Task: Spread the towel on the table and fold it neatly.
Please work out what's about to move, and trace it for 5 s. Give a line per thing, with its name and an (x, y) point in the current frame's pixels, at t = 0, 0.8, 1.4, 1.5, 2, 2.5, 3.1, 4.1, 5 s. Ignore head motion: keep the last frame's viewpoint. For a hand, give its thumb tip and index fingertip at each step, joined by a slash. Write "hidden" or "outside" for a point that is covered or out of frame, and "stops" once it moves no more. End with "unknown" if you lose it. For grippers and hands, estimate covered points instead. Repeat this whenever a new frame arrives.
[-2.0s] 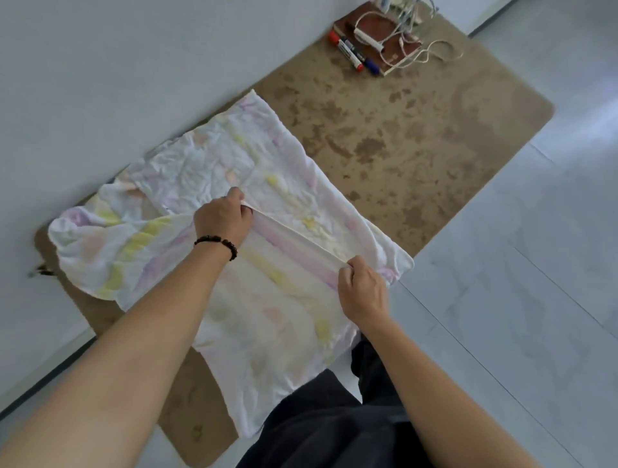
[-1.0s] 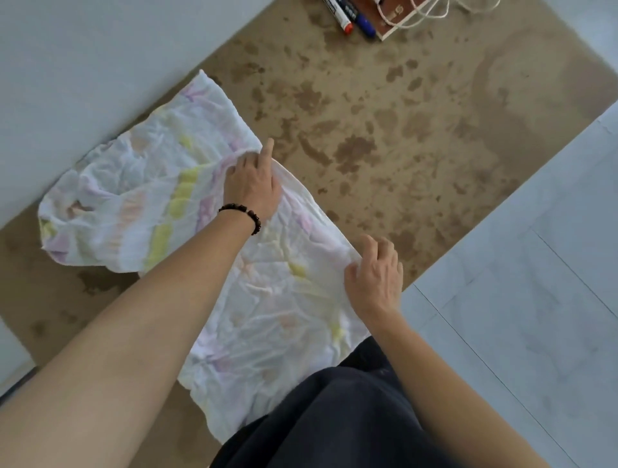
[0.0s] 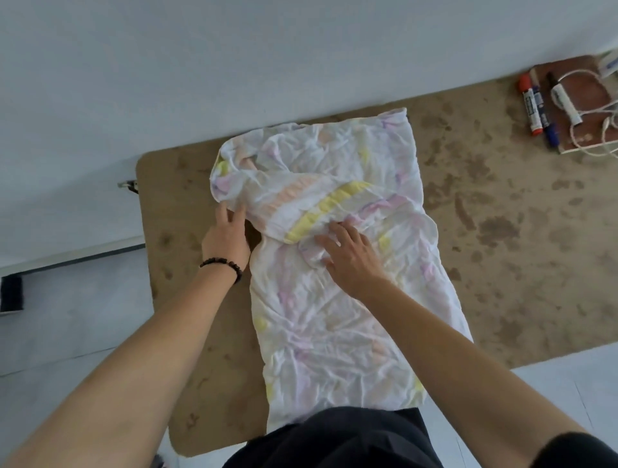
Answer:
white towel with pastel stripes: (323, 265) (351, 239) (347, 237) (348, 240) (340, 259) (346, 267) (348, 256) (334, 282) (367, 306)
left hand: (240, 234)/(241, 210) (317, 163)/(296, 140) (312, 179)/(285, 149) (306, 180)/(282, 155) (298, 232)/(294, 231) (298, 192)/(292, 198) (260, 121)/(253, 109) (270, 323)/(268, 322) (308, 451)/(307, 447)
right hand: (327, 257)/(321, 237) (417, 123)/(432, 106) (355, 161)/(379, 128) (358, 159)/(379, 130) (349, 231)/(350, 227) (367, 193)/(368, 196) (381, 125)/(377, 102) (334, 308)/(334, 304) (439, 394)/(434, 386)

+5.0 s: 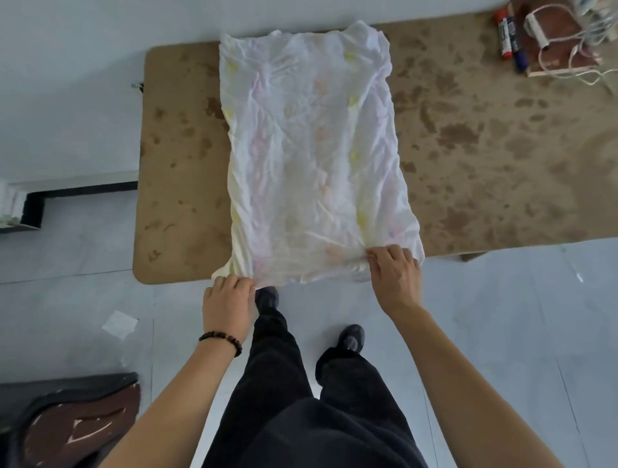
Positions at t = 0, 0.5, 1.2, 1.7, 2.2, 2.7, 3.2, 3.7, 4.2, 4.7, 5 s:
white towel with pastel stripes: (317, 159) (320, 176) (319, 214) (322, 237) (319, 224) (324, 250) (294, 310) (292, 292) (312, 175) (311, 169) (309, 170)
left hand: (249, 288)/(249, 288) (262, 277)/(260, 285) (261, 318)/(259, 322) (268, 339)/(265, 340) (267, 277)/(248, 265) (265, 331)/(266, 321) (205, 392)/(206, 371) (203, 367)/(202, 353) (212, 179)/(213, 190) (250, 206)/(251, 195) (265, 209)/(255, 207)
right hand: (376, 255)/(374, 253) (403, 264)/(413, 259) (380, 287)/(379, 291) (409, 321)/(408, 331) (389, 281)/(394, 266) (402, 307)/(390, 310) (412, 381)/(405, 366) (411, 383)/(402, 367) (401, 168)/(373, 192) (364, 190)/(365, 174) (377, 191)/(375, 185)

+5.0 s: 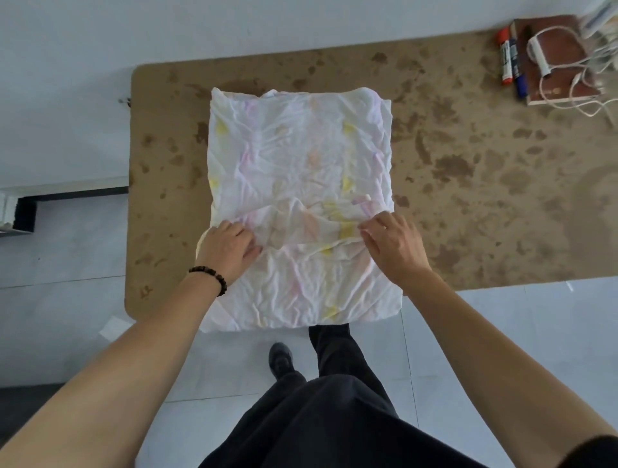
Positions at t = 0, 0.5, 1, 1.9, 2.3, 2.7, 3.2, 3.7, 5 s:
white towel with pastel stripes: (301, 210) (297, 211) (299, 204) (294, 216) (279, 274) (281, 238) (301, 192) (304, 190) (308, 189)
left hand: (257, 248)/(247, 246) (240, 244)/(220, 252) (248, 218)/(244, 214) (217, 317)/(238, 286) (189, 346)/(198, 336) (187, 231)/(181, 222) (247, 158)/(233, 143) (288, 165)/(273, 137) (215, 213)/(218, 227)
right hand: (369, 234)/(367, 228) (376, 228)/(378, 225) (353, 212)/(354, 196) (382, 309)/(365, 278) (398, 350)/(386, 340) (395, 242)/(392, 238) (357, 158)/(369, 134) (334, 180)/(358, 150) (298, 227)/(312, 203)

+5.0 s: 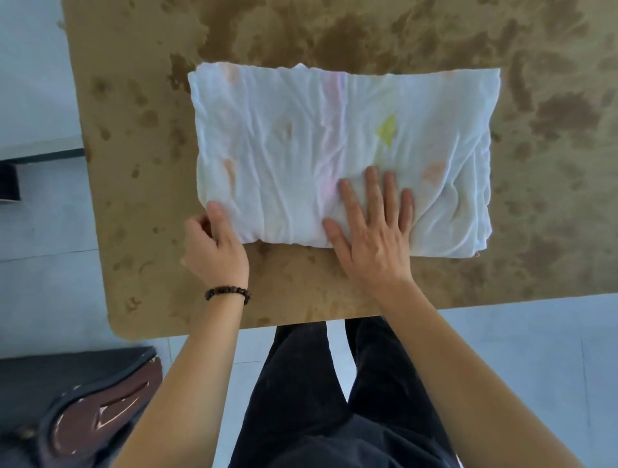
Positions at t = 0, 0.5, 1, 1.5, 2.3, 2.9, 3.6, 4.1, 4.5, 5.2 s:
white towel with pastel stripes: (343, 159) (337, 159) (332, 159) (337, 157) (343, 158) (274, 156) (247, 159) (261, 153) (255, 153) (236, 180)
left hand: (209, 203)/(215, 219) (207, 204)/(191, 199) (385, 151)/(364, 112) (360, 134)/(336, 89) (447, 228)/(448, 212) (252, 195)/(257, 178) (208, 122)/(209, 94) (246, 115)/(232, 75) (238, 99)/(228, 59) (179, 145)/(196, 160)
right hand: (330, 217)/(349, 180) (455, 211)/(478, 189) (496, 220)/(499, 199) (437, 109)/(463, 72) (462, 103)/(462, 120) (292, 18)/outside (311, 111)/(297, 85) (272, 120)/(296, 66) (274, 215)/(292, 162) (286, 158)/(306, 159)

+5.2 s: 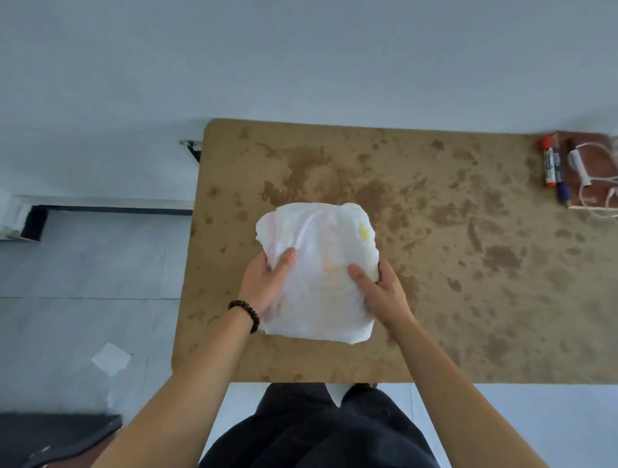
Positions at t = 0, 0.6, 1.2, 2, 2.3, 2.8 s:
white towel with pastel stripes: (318, 272) (297, 462) outside outside outside outside
left hand: (297, 250)/(292, 256) outside unknown
right hand: (351, 265)/(358, 266) (346, 414)/(352, 389) outside outside outside outside

